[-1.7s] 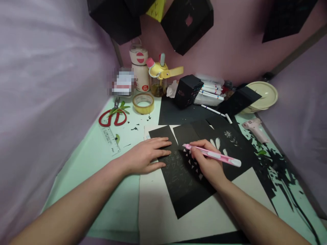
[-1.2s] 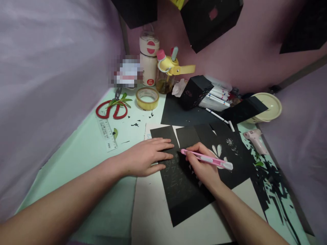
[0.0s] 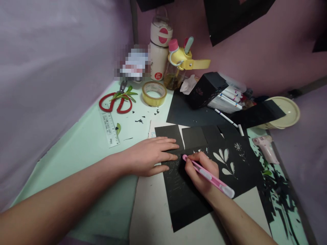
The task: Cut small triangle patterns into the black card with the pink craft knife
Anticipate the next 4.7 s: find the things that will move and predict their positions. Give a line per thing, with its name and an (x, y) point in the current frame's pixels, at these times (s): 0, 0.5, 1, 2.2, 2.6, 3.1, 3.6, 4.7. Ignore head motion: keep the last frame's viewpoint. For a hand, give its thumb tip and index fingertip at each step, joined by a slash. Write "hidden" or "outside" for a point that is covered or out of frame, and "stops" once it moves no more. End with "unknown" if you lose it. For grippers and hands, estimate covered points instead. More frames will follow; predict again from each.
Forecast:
pink craft knife: (207, 176) (205, 179) (206, 180) (206, 180) (206, 179) (206, 179) (214, 170) (212, 162)
black card with cut-out patterns: (206, 169) (206, 169) (206, 169) (206, 169) (206, 169) (206, 169) (207, 169) (209, 178)
right hand: (187, 158)/(188, 163) (187, 160)/(187, 165) (187, 161)/(189, 167) (187, 160)/(188, 167) (187, 160)/(188, 166) (187, 160)/(188, 166) (192, 155)/(194, 155) (192, 162)/(194, 164)

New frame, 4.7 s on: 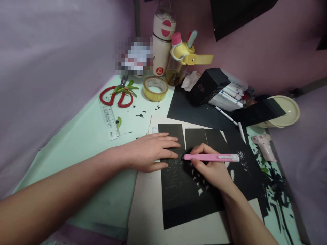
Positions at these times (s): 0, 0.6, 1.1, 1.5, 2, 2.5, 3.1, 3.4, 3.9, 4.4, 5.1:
pink craft knife: (211, 157) (210, 157) (209, 157) (209, 157) (209, 157) (209, 157) (211, 158) (213, 160) (211, 166) (210, 166) (207, 172)
right hand: (191, 157)/(193, 158) (191, 157)/(193, 159) (191, 156)/(193, 157) (190, 157)/(193, 158) (191, 158)/(193, 159) (191, 157)/(193, 159) (192, 155)/(196, 159) (192, 154)/(193, 158) (191, 156)/(193, 160) (192, 156)/(192, 161) (188, 161)/(187, 165)

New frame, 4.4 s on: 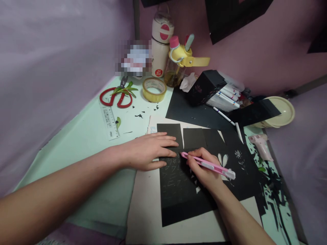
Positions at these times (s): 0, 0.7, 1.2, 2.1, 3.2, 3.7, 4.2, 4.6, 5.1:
pink craft knife: (207, 164) (204, 170) (204, 176) (205, 176) (206, 176) (213, 161) (209, 168) (208, 167) (207, 163)
right hand: (189, 155)/(190, 160) (186, 159)/(185, 163) (187, 160)/(185, 167) (187, 161)/(188, 168) (188, 161)/(188, 167) (193, 155)/(191, 157) (190, 161)/(189, 163) (188, 160)/(187, 162) (188, 158)/(187, 159)

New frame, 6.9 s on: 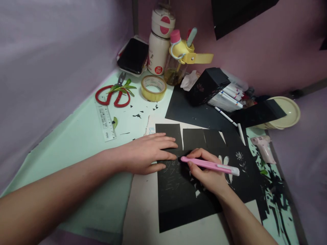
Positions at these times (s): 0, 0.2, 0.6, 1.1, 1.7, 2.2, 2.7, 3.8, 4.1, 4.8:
pink craft knife: (209, 165) (208, 159) (208, 155) (209, 155) (209, 157) (208, 157) (209, 156) (209, 156) (212, 157) (211, 169)

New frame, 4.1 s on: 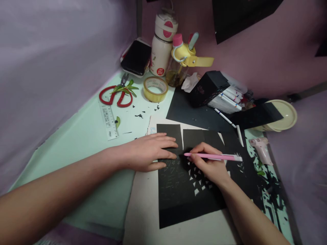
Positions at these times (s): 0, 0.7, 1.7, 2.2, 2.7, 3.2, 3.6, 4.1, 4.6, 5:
pink craft knife: (212, 157) (211, 168) (205, 179) (201, 185) (202, 186) (203, 185) stops
right hand: (191, 154)/(193, 158) (187, 157)/(188, 156) (186, 161)/(186, 164) (184, 163)/(182, 167) stops

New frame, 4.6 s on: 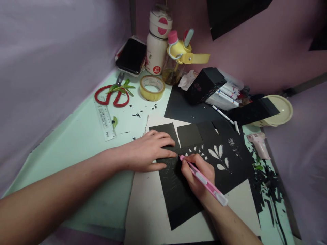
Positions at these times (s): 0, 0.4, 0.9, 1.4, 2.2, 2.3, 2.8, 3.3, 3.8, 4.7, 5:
pink craft knife: (203, 180) (202, 179) (204, 179) (220, 164) (206, 159) (206, 159) (207, 155) (207, 158) (205, 165) (202, 175) (204, 171)
right hand: (184, 160)/(183, 165) (183, 160)/(183, 165) (184, 160)/(183, 165) (193, 159)/(190, 155) (185, 156)/(187, 156) (185, 156)/(187, 156) (186, 152)/(188, 155) (187, 151)/(183, 153) (184, 154)/(184, 157) (183, 156)/(182, 162) (184, 155)/(183, 161)

